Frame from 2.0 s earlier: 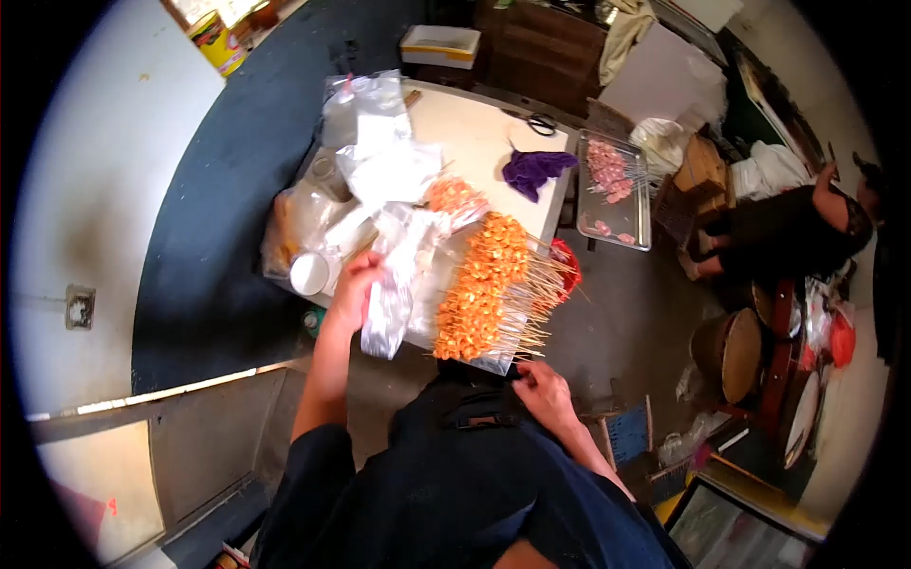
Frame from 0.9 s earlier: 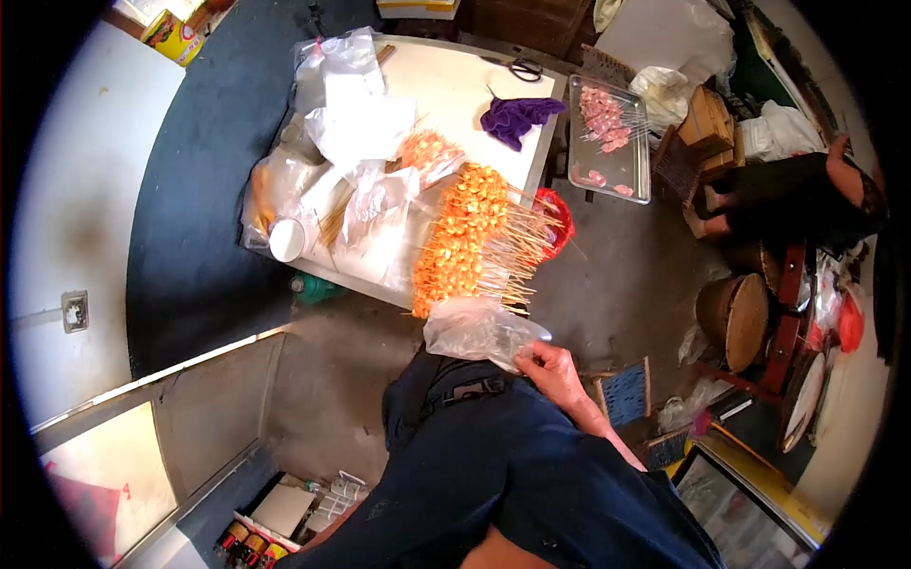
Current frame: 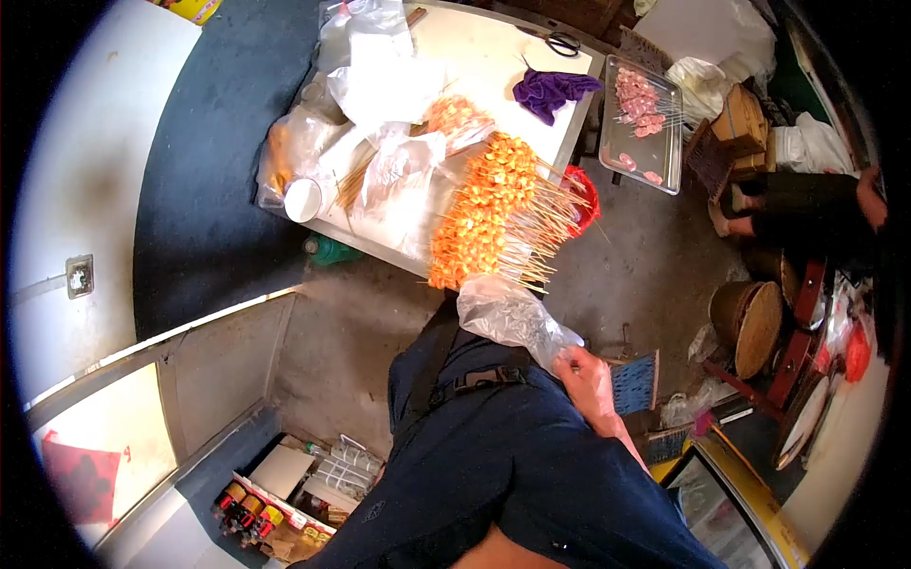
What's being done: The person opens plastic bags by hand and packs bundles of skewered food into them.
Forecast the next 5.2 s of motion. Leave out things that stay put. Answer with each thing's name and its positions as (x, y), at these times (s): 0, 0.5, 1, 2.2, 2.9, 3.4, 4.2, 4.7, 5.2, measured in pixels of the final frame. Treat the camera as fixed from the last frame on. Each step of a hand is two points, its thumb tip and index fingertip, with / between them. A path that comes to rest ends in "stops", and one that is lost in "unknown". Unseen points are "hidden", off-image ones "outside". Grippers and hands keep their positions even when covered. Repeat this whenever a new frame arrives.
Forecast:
clear plastic bag: (512, 317) (530, 335) (524, 313) (568, 322) (561, 304) (541, 298) (509, 253) (540, 270) (539, 308)
left hand: (374, 508)/(379, 509) (370, 501)/(374, 503) (388, 485)/(384, 487) unknown
right hand: (560, 360)/(565, 361) (578, 387)/(581, 382) (558, 347)/(565, 348) (575, 364)/(579, 362) (577, 348)/(572, 348) (534, 294)/(537, 289) (522, 279)/(515, 278) (548, 291)/(549, 293) (548, 319)/(556, 325)

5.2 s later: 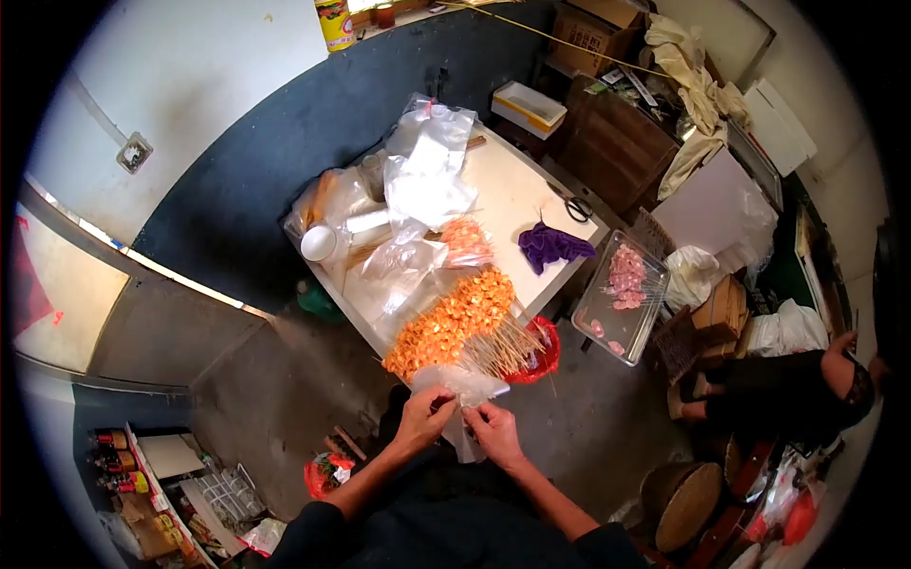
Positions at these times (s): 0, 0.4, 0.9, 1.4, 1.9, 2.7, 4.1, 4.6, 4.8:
clear plastic bag: (461, 398) (449, 405) (394, 386) (357, 371) (377, 377) (362, 419) (353, 453) (357, 450) (359, 447)
left hand: (454, 404)/(452, 398) (443, 431)/(439, 432) (348, 362)/(348, 365) (320, 325)/(316, 334) (344, 368)/(344, 361) (313, 391)/(319, 385) (338, 461)/(335, 464) (345, 460)/(342, 463) (348, 458)/(345, 462)
right hand: (466, 411)/(471, 421) (435, 434)/(445, 432) (440, 426)/(444, 435) (429, 410)/(445, 398) (426, 389)/(425, 387) (432, 424)/(434, 429) (492, 355)/(516, 326) (501, 351)/(510, 344) (500, 346)/(509, 338)

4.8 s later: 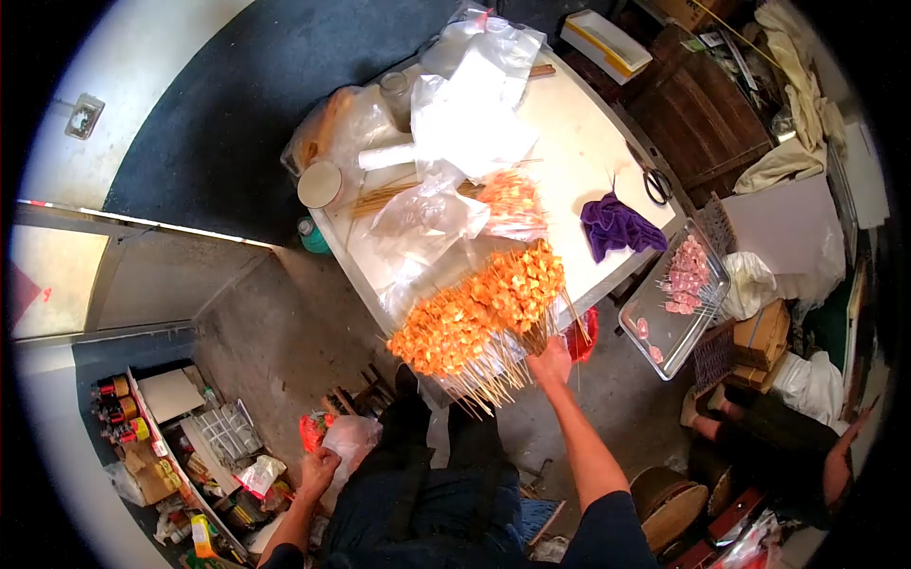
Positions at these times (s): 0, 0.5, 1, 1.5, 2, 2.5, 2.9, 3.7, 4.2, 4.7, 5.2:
clear plastic bag: (350, 445) (352, 440) (353, 439) (349, 441) (368, 417) (459, 431) (468, 428) (488, 406) (492, 424) (475, 464) (476, 482)
bundle of orange food skewers: (528, 293) (530, 295) (527, 296) (528, 302) (550, 315) (566, 350) (564, 359) (538, 346) (561, 351) (515, 379) (492, 456)
left hand: (337, 459)/(335, 460) (339, 454)/(334, 455) (339, 454)/(337, 453) (337, 452)/(335, 452) (369, 431)/(367, 428) (470, 431)/(466, 430) (484, 387)/(483, 397) (489, 355)/(488, 361) (492, 395)/(492, 397) (516, 451)/(520, 427) (465, 519)/(482, 480)
right hand: (533, 350)/(546, 342) (531, 350)/(546, 344) (526, 355)/(541, 349) (530, 362)/(534, 356) (531, 378)/(533, 370) (537, 417)/(540, 405) (537, 428)/(538, 416) (514, 425)/(512, 412) (532, 420)/(533, 409) (496, 456)/(500, 453) (426, 513)/(428, 506)

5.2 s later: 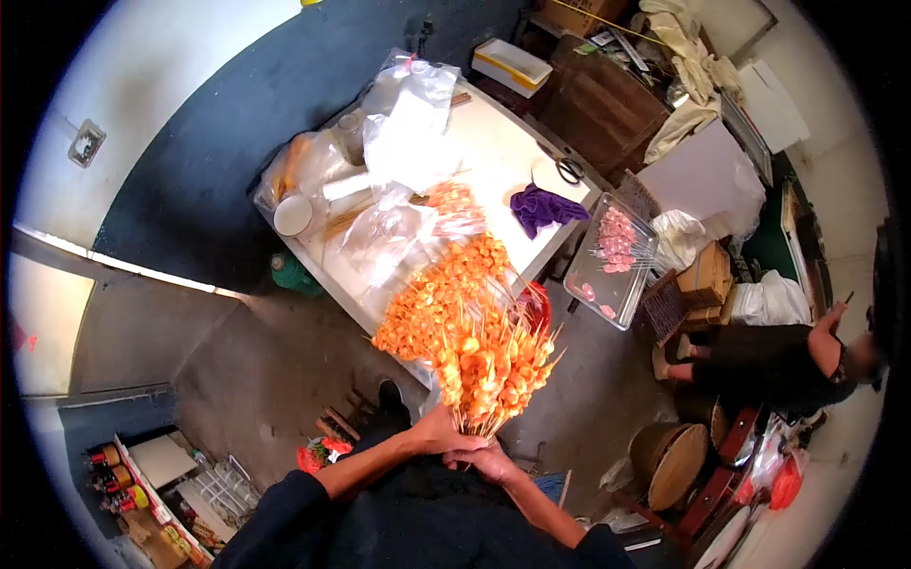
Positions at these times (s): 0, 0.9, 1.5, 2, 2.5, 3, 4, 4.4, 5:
clear plastic bag: (483, 407) (497, 425) (399, 408) (352, 409) (333, 407) (335, 410) (310, 402) (256, 373) (249, 338)
bundle of orange food skewers: (488, 374) (474, 376) (434, 333) (379, 317) (376, 308) (373, 305) (361, 304) (327, 346) (349, 349)
left hand: (484, 441)/(487, 404) (474, 451)/(483, 418) (387, 452)/(383, 451) (362, 451)/(364, 453) (351, 440)/(353, 445) (352, 442)/(355, 445) (282, 396)/(279, 384) (233, 353)/(235, 346) (229, 329)/(226, 314)
right hand: (448, 454)/(448, 447) (437, 452)/(439, 449) (444, 405)/(450, 408) (400, 338)/(402, 344) (394, 322)/(398, 324) (388, 323)/(391, 325) (378, 368)/(393, 376) (358, 403)/(369, 395) (390, 399)/(400, 391)

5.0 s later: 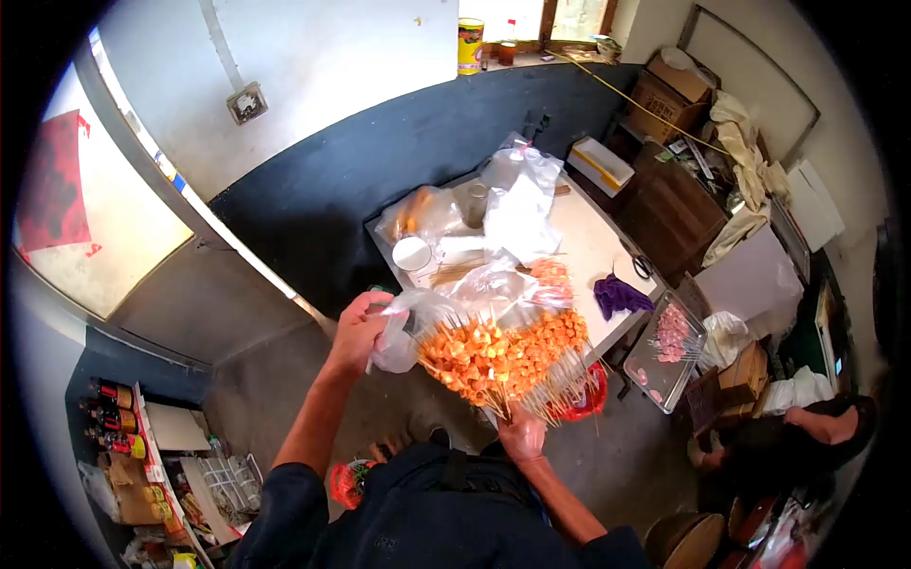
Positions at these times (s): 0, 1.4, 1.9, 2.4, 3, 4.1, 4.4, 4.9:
clear plastic bag: (408, 327) (470, 343) (452, 342) (459, 344) (439, 356) (434, 369) (439, 367) (443, 365)
bundle of orange food skewers: (473, 366) (492, 397) (485, 394) (478, 395) (479, 401) (471, 405) (471, 402) (488, 396)
left hand: (394, 314)/(392, 302) (477, 301)/(487, 288) (447, 304)/(466, 287) (456, 321)/(488, 303) (460, 313)/(458, 301) (461, 313)/(458, 314) (476, 319)/(470, 316) (461, 346)/(466, 326)
right hand: (498, 414)/(508, 409) (535, 441)/(535, 435) (532, 437)/(531, 419) (534, 429)/(529, 411) (539, 431)/(535, 419) (539, 429)/(530, 412) (538, 425)/(529, 407) (544, 424)/(540, 411)

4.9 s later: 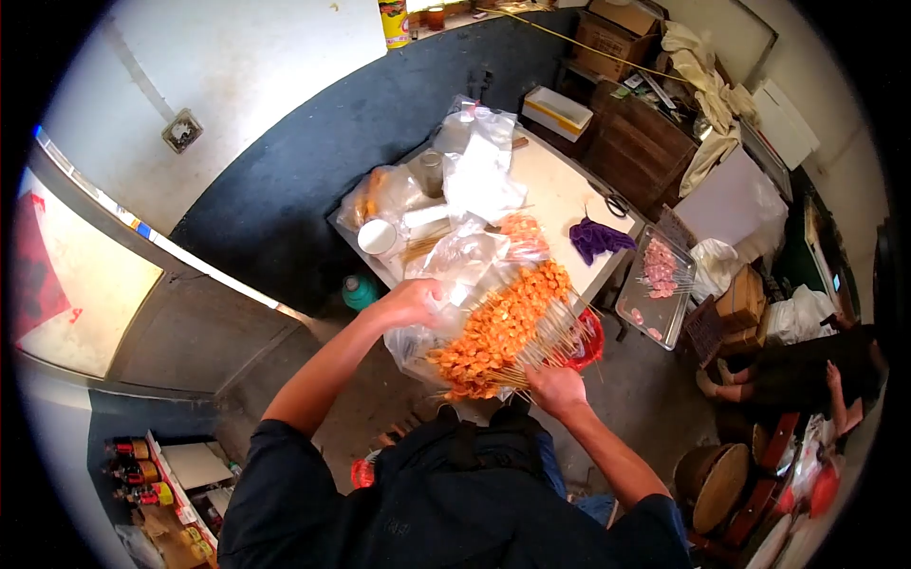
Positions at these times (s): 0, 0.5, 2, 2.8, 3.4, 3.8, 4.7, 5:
clear plastic bag: (420, 343) (420, 341) (429, 339) (440, 346) (445, 336) (465, 311) (482, 310) (478, 293)
bundle of orange food skewers: (474, 366) (482, 354) (488, 362) (488, 364) (480, 370) (492, 345) (499, 334) (497, 330)
left hand: (434, 320)/(435, 299) (413, 306)/(410, 310) (390, 338)/(395, 332) (420, 353)/(420, 345) (490, 348)/(495, 341) (457, 367)/(463, 339) (408, 342)/(411, 338) (429, 326)/(433, 299)
right hand: (538, 385)/(531, 371) (541, 382)/(538, 375) (534, 399)/(537, 395) (531, 403)/(533, 398) (514, 404)/(518, 397) (507, 399)/(514, 391) (514, 401)/(519, 401) (517, 403)/(522, 405)

